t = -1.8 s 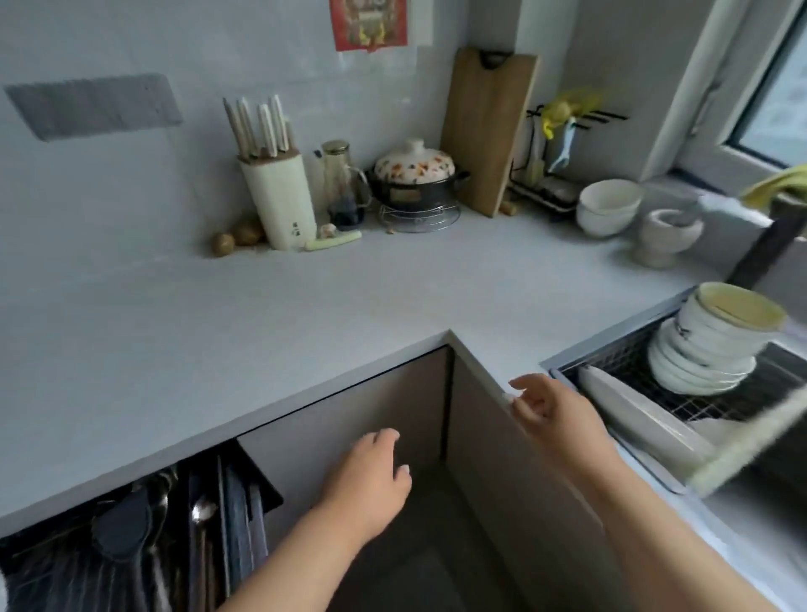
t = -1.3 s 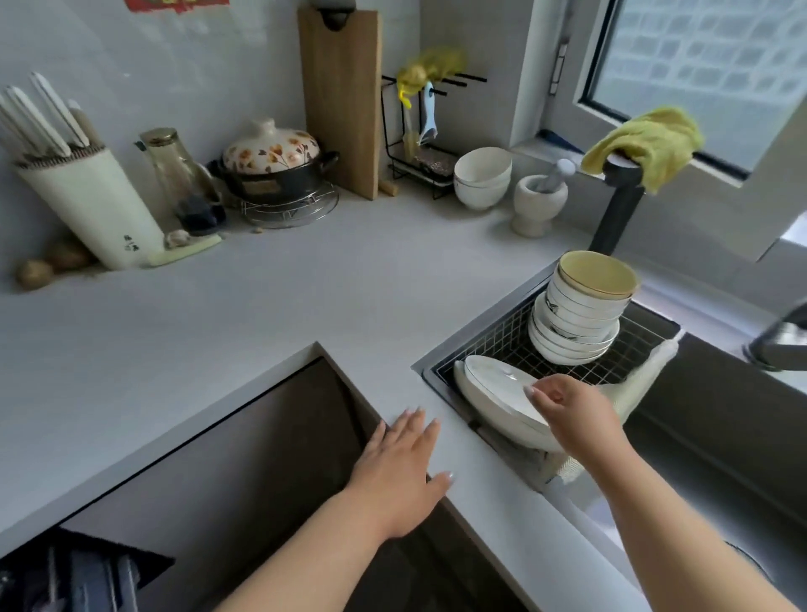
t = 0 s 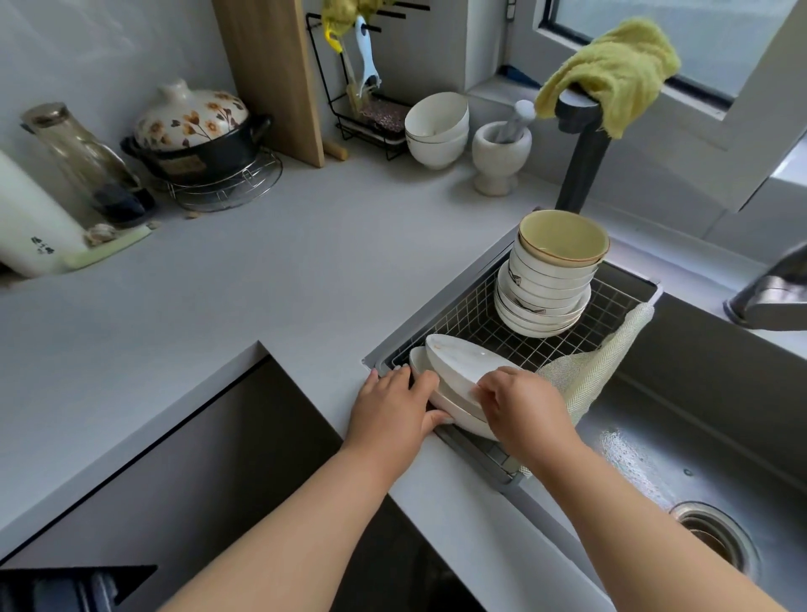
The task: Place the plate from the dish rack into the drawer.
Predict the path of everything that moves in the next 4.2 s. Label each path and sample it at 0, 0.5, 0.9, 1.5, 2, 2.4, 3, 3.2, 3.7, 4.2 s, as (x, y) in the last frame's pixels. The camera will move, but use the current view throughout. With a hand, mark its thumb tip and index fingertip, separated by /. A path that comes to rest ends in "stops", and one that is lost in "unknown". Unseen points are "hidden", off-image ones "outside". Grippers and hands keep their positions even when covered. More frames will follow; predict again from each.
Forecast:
white gold-rimmed plate: (468, 366) (481, 335) (420, 329) (161, 437) outside outside outside outside outside outside
left hand: (447, 410)/(430, 380) (448, 409)/(428, 378) (348, 299)/(376, 314) (85, 468)/(99, 453) outside outside unknown
right hand: (476, 387)/(485, 399) (504, 337)/(511, 347) (453, 333)/(458, 338) (175, 436)/(212, 416) outside outside outside outside outside outside

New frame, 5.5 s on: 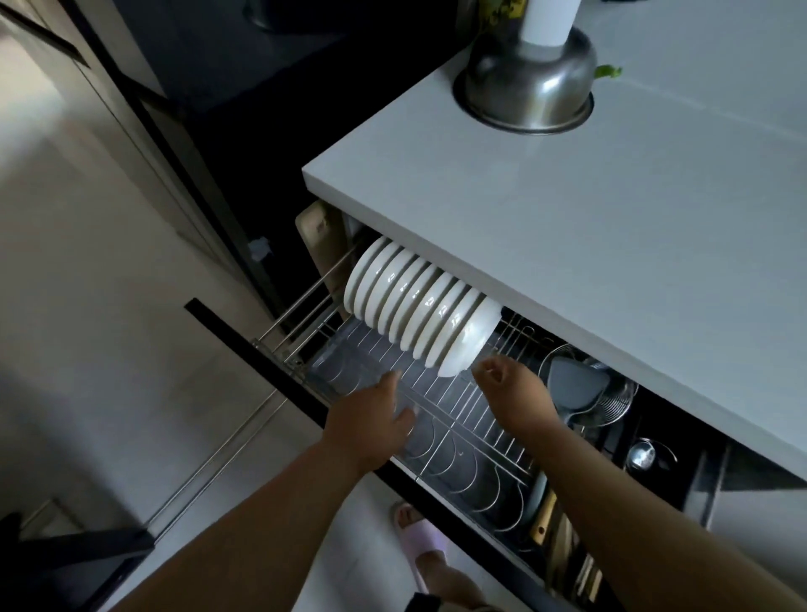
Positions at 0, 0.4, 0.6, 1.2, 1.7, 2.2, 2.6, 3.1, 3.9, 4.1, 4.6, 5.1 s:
white gold-rimmed plate: hidden hidden hidden hidden hidden hidden hidden hidden outside (708, 586) (537, 442) (497, 375)
left hand: (416, 401)/(397, 366) (517, 477)/(498, 426) (608, 548)/(582, 489) outside outside outside unknown
right hand: (475, 364)/(476, 380) (621, 470)/(610, 475) (763, 566)/(743, 564) outside unknown

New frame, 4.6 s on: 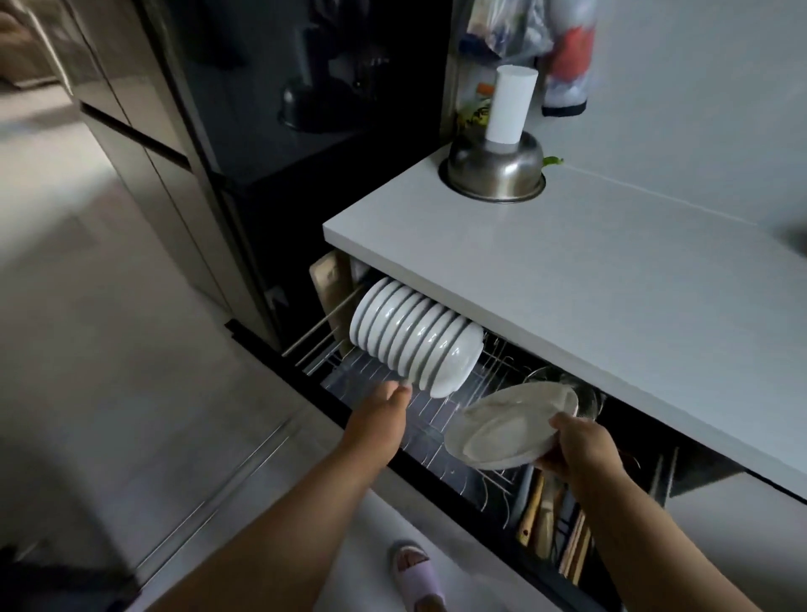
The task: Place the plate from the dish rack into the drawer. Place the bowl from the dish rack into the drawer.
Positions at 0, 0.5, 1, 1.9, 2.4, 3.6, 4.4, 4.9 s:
white gold-rimmed plate: (509, 425) (481, 388) (476, 377) (464, 377) (475, 364) stops
left hand: (405, 376)/(410, 398) (411, 382)/(391, 364) (417, 388)/(397, 361) (413, 390)/(392, 363) (434, 402)/(420, 371) outside unknown
right hand: (551, 422)/(551, 427) (502, 380)/(513, 375) (490, 356)/(495, 364) (474, 343)/(483, 349) (497, 378)/(505, 372) unknown

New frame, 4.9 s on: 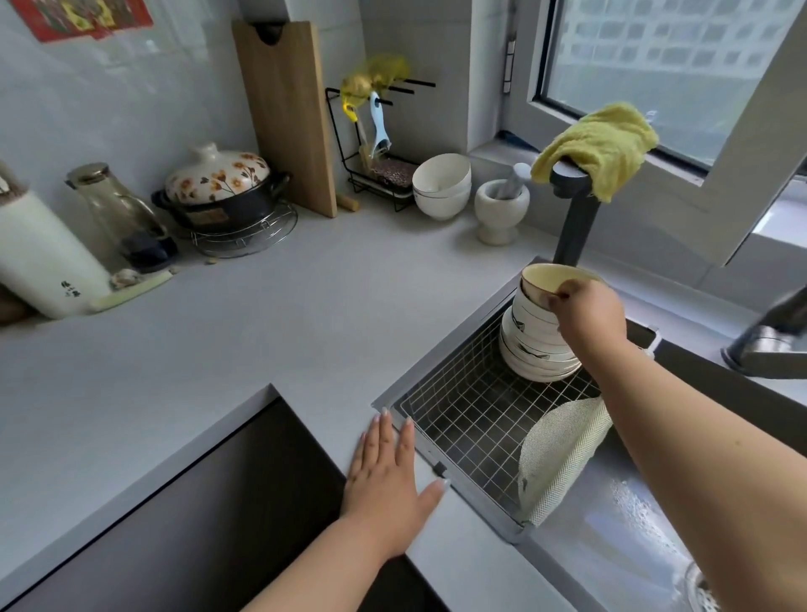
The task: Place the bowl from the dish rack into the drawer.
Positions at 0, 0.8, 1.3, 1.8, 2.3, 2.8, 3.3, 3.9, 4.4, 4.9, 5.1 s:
yellow patterned bowl: (555, 286) (328, 401) outside hidden hidden outside outside outside outside outside outside
left hand: (443, 474)/(407, 412) (251, 420)/(282, 422) outside unknown
right hand: (551, 295)/(554, 306) (322, 432)/(344, 423) outside unknown

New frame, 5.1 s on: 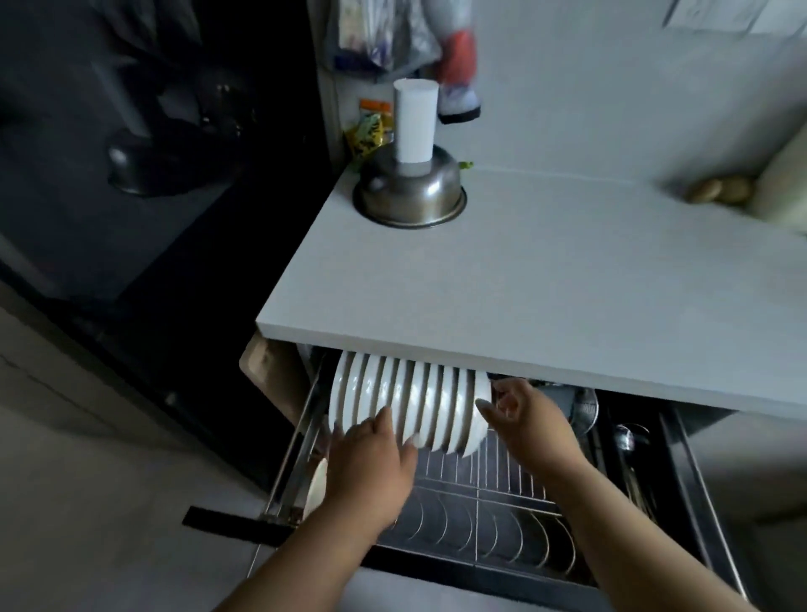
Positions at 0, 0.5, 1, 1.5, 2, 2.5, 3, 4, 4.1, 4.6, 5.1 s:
small white bowl: hidden hidden outside outside outside outside outside outside outside outside (667, 542)
left hand: (414, 428)/(386, 396) (666, 483)/(623, 426) outside outside outside outside outside outside outside outside/(806, 540) (498, 569)/(482, 557)
right hand: (478, 399)/(494, 382) (772, 483)/(779, 467) outside outside outside outside outside outside outside outside (670, 496)/(640, 502)

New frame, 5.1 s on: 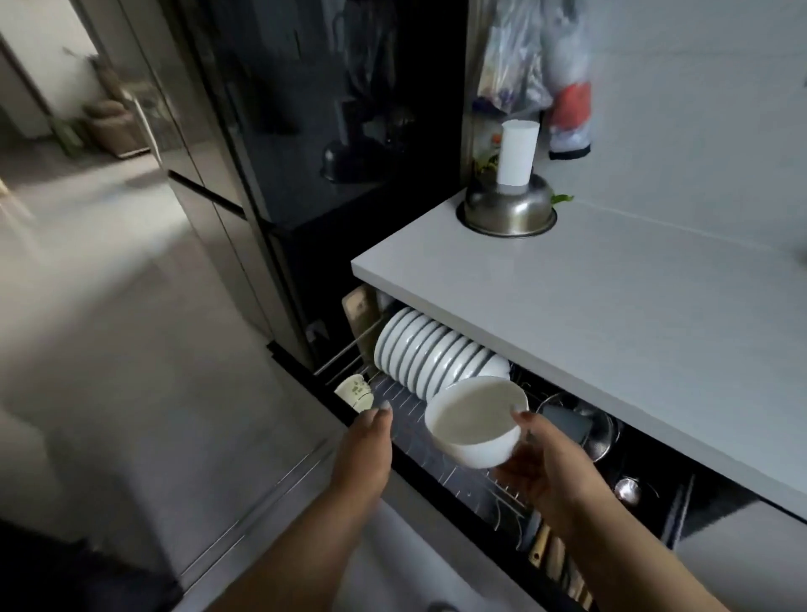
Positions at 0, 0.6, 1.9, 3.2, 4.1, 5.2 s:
small white bowl: (477, 420) (406, 387) (359, 406) (391, 390) hidden hidden
left hand: (382, 404)/(388, 412) (336, 365)/(321, 352) (328, 360)/(326, 343) (561, 469)/(573, 448) outside unknown
right hand: (510, 412)/(501, 424) (415, 377)/(424, 393) (356, 396)/(386, 413) (668, 503)/(686, 509) unknown

